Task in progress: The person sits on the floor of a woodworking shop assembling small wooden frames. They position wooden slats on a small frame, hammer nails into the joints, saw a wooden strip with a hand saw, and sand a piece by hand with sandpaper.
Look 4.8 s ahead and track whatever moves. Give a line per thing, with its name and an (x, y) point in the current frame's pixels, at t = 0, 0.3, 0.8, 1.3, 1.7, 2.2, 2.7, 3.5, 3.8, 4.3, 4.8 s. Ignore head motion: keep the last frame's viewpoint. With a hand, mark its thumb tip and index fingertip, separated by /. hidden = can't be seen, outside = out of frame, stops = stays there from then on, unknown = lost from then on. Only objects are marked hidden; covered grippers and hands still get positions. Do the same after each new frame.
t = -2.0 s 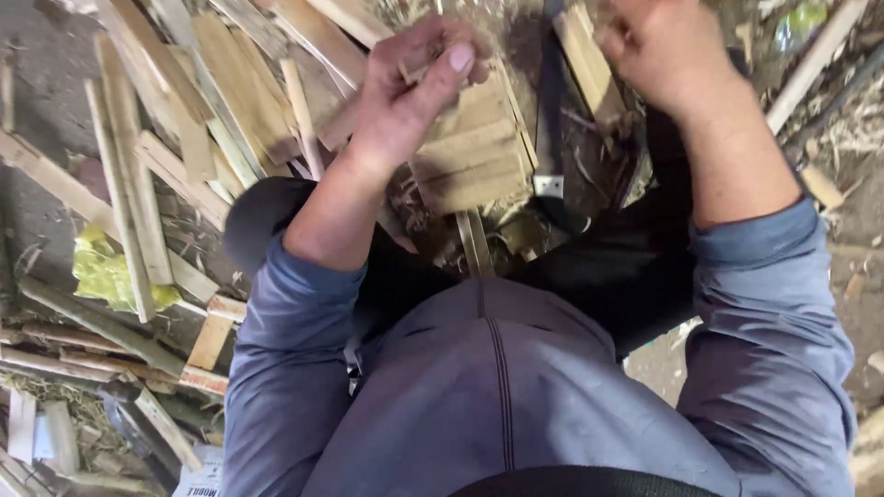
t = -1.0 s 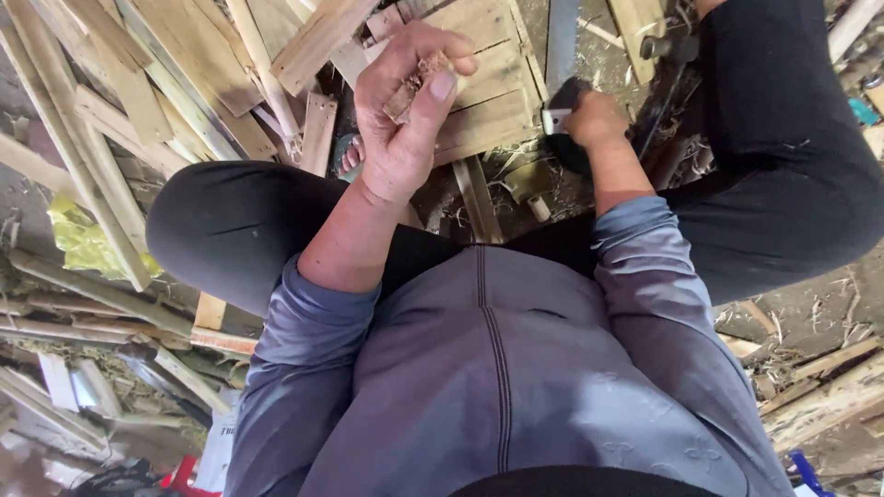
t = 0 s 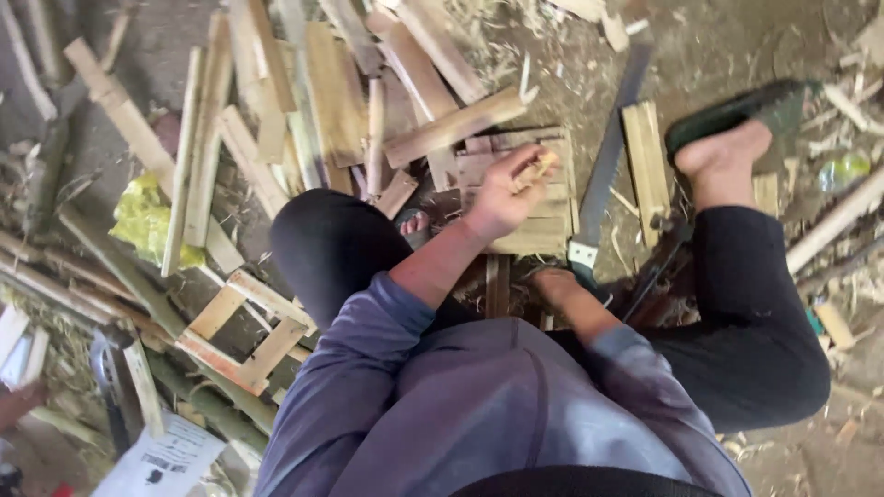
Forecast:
pale wooden slat with a knot: (536, 170) (552, 190) (562, 215) (572, 228) (550, 234) (580, 224) (570, 213) (576, 225) (579, 230) (576, 224) hidden
yellow sandpaper piece: (566, 266) (592, 250) (575, 306) (566, 278) (467, 284) (622, 245) (641, 252) (577, 317) (562, 320) (588, 303) (551, 283)
left hand: (543, 183)/(548, 149) (556, 201)/(578, 166) (577, 236)/(579, 184) (585, 236)/(593, 213) (584, 236)/(592, 214) (579, 239)/(589, 224) (577, 209)/(588, 193) (578, 240)/(595, 204) (583, 248)/(599, 211) (578, 222)/(590, 210) (573, 226)/(589, 204)
right hand: (542, 283)/(544, 283) (612, 248)/(605, 247) (566, 238)/(563, 245) (579, 230)/(577, 232) (557, 207)/(572, 208) (676, 194)/(652, 206) (610, 176)/(623, 168) (574, 248)/(577, 262) (582, 249)/(576, 257) (600, 231)/(597, 234) (545, 202)/(562, 211)

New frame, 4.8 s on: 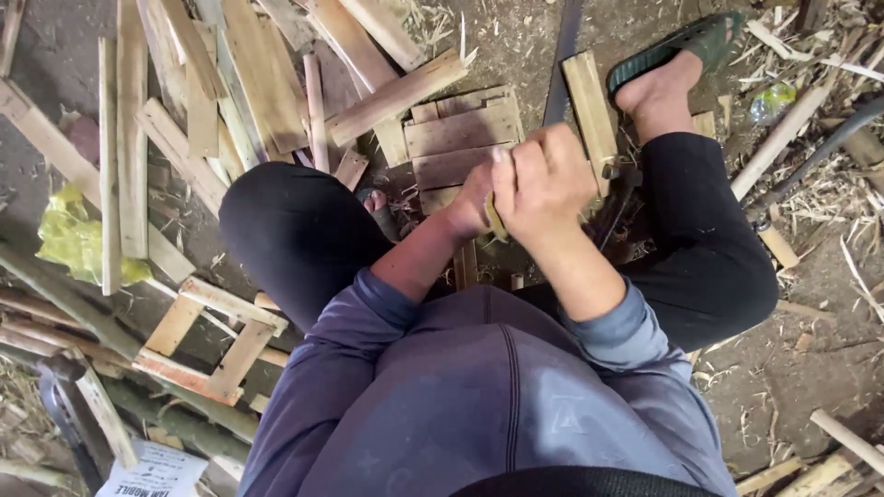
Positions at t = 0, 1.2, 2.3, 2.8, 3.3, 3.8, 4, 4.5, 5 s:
pale wooden slat with a knot: hidden (542, 184) (534, 153) (527, 159) (519, 186) (533, 164) (531, 177) (516, 158) (527, 179)
yellow sandpaper piece: (495, 214) (557, 168) (566, 240) (557, 196) (556, 177) (570, 164) (548, 177) (589, 183) (563, 183)
left hand: (527, 174)/(542, 149) (546, 193)/(544, 186) (535, 171)/(557, 128) (529, 164)/(544, 124) (540, 190)/(542, 142) (539, 171)/(541, 134) (542, 173)/(545, 140) (529, 158)/(543, 133) (546, 191)/(542, 156)
right hand: (494, 147)/(513, 156) (567, 101)/(583, 94) (587, 162)/(575, 157) (602, 106)/(604, 92) (598, 95)/(607, 72) (612, 113)/(601, 121) (590, 98)/(588, 101) (615, 136)/(602, 150) (571, 115)/(558, 145)

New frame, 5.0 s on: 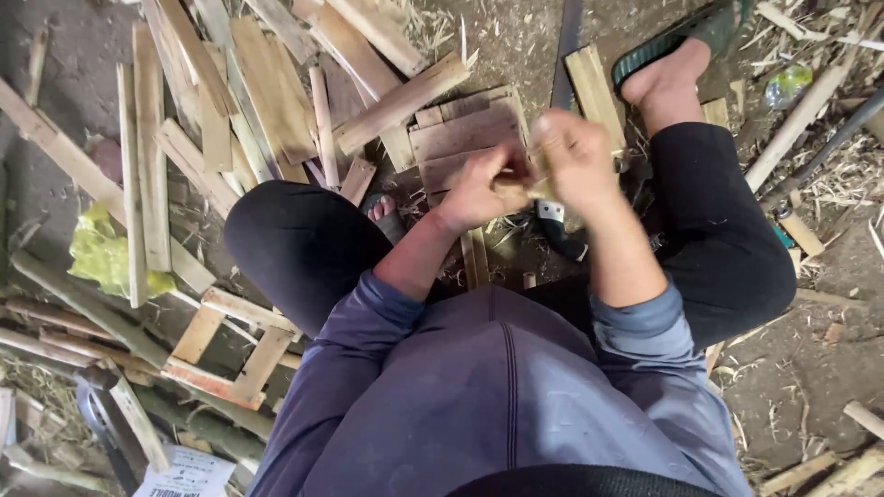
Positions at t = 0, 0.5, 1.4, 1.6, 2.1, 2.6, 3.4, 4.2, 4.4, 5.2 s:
pale wooden slat with a knot: (514, 185) (512, 206) (500, 176) (505, 187) (514, 179) (526, 192) (512, 181) (526, 186) (530, 188) (492, 170)
yellow sandpaper piece: (544, 185) (530, 190) (528, 180) (533, 184) (566, 167) (575, 171) (531, 161) (503, 173) (583, 158) (524, 173)
left hand: (534, 195)/(525, 162) (532, 223)/(529, 183) (542, 211)/(498, 121) (526, 175)/(507, 140) (519, 202)/(518, 147) (542, 187)/(520, 185) (517, 165)/(512, 161) (532, 169)/(527, 169) (533, 188)/(529, 176) (502, 187)/(489, 168)
right hand: (542, 120)/(535, 149) (531, 140)/(536, 147) (522, 122)/(510, 134) (534, 120)/(521, 127) (578, 110)/(570, 128) (596, 110)/(590, 104) (546, 127)/(554, 113) (530, 132)/(545, 140) (597, 108)/(598, 129) (522, 145)/(528, 155)

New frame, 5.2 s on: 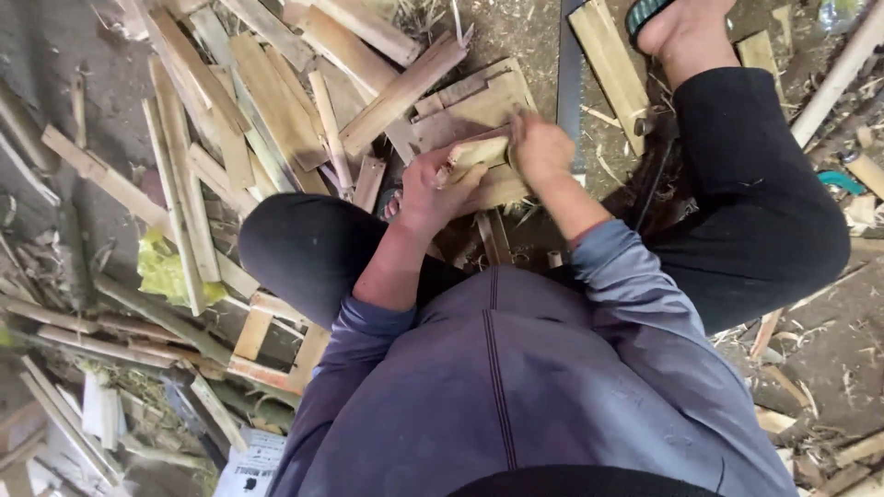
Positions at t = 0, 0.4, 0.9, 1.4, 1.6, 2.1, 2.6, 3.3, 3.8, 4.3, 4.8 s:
pale wooden slat with a knot: (472, 155) (441, 180) (449, 145) (394, 121) (398, 128) (415, 136) (429, 145) (450, 165) (445, 172) (457, 169) (468, 169)
yellow sandpaper piece: (517, 149) (466, 185) (576, 146) (598, 149) stops
left hand: (485, 171)/(471, 152) (469, 180)/(468, 168) (432, 143)/(423, 130) (362, 139)/(356, 126) (363, 143)/(353, 128) (382, 139)/(374, 121) (404, 144)/(399, 127) (390, 136)/(380, 125) (352, 129)/(364, 141) (380, 128)/(386, 122) (387, 128)/(388, 135)
right hand: (511, 119)/(521, 128) (456, 144)/(464, 143) (591, 129)/(603, 137) unknown

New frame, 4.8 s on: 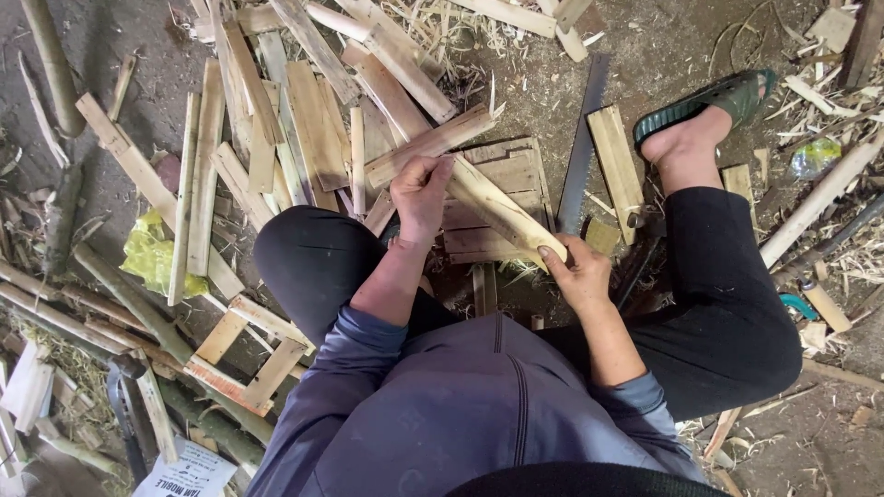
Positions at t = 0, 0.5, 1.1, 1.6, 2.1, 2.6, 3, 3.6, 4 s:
pale wooden slat with a knot: (504, 214) (512, 209) (515, 202) (514, 204) (512, 204) (513, 204) (483, 185) (143, 225) (311, 212)
left hand: (449, 161)/(449, 167) (461, 161)/(456, 153) (470, 174)/(462, 141) (468, 177)/(458, 140) (470, 178)/(459, 140) (472, 178)/(459, 140) (486, 185)/(479, 164) (144, 221)/(128, 210) (329, 239)/(324, 233)
right hand: (544, 250)/(554, 239) (546, 246)/(556, 239) (548, 244)/(556, 240) (546, 245)/(553, 243) (545, 246)/(551, 245) (544, 247)/(551, 245) (519, 238)/(520, 222) (732, 246)/(749, 225) (738, 254)/(760, 242)

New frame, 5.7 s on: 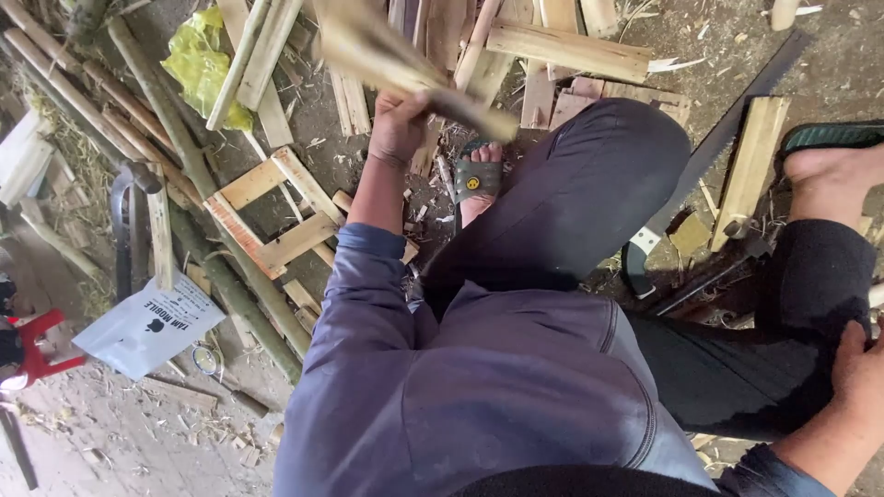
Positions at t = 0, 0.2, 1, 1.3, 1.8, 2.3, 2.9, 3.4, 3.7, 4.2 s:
pale wooden slat with a knot: (407, 76) (414, 93) (467, 56) outside (588, 100) (606, 93) (654, 121) (674, 152) (641, 83) (579, 102)
brownish wooden slat: (394, 48) (408, 82) (450, 20) (516, 19) (782, 13) (692, 98) (652, 135) (626, 165) (676, 180) (611, 198)
dark-handled hammer: (711, 276) (711, 276) (711, 276) (711, 276) (711, 276) (711, 276) (711, 276) (711, 276) (711, 276) (693, 283)
left hand: (427, 96)/(429, 83) (432, 111)/(421, 86) (431, 47)/(422, 52) outside outside outside/(647, 17) (615, 48)/(635, 52) (619, 107)/(562, 72) (662, 114)/(659, 113) (603, 115)/(591, 117)
right hand: (856, 329)/(879, 322) (856, 333)/(875, 329) (807, 294)/(827, 279) (734, 229)/(778, 180) (617, 249)/(665, 196) (653, 220)/(651, 216) (695, 222)/(684, 230) (705, 218)/(691, 226) (722, 228)/(737, 216) (697, 269)/(710, 280)

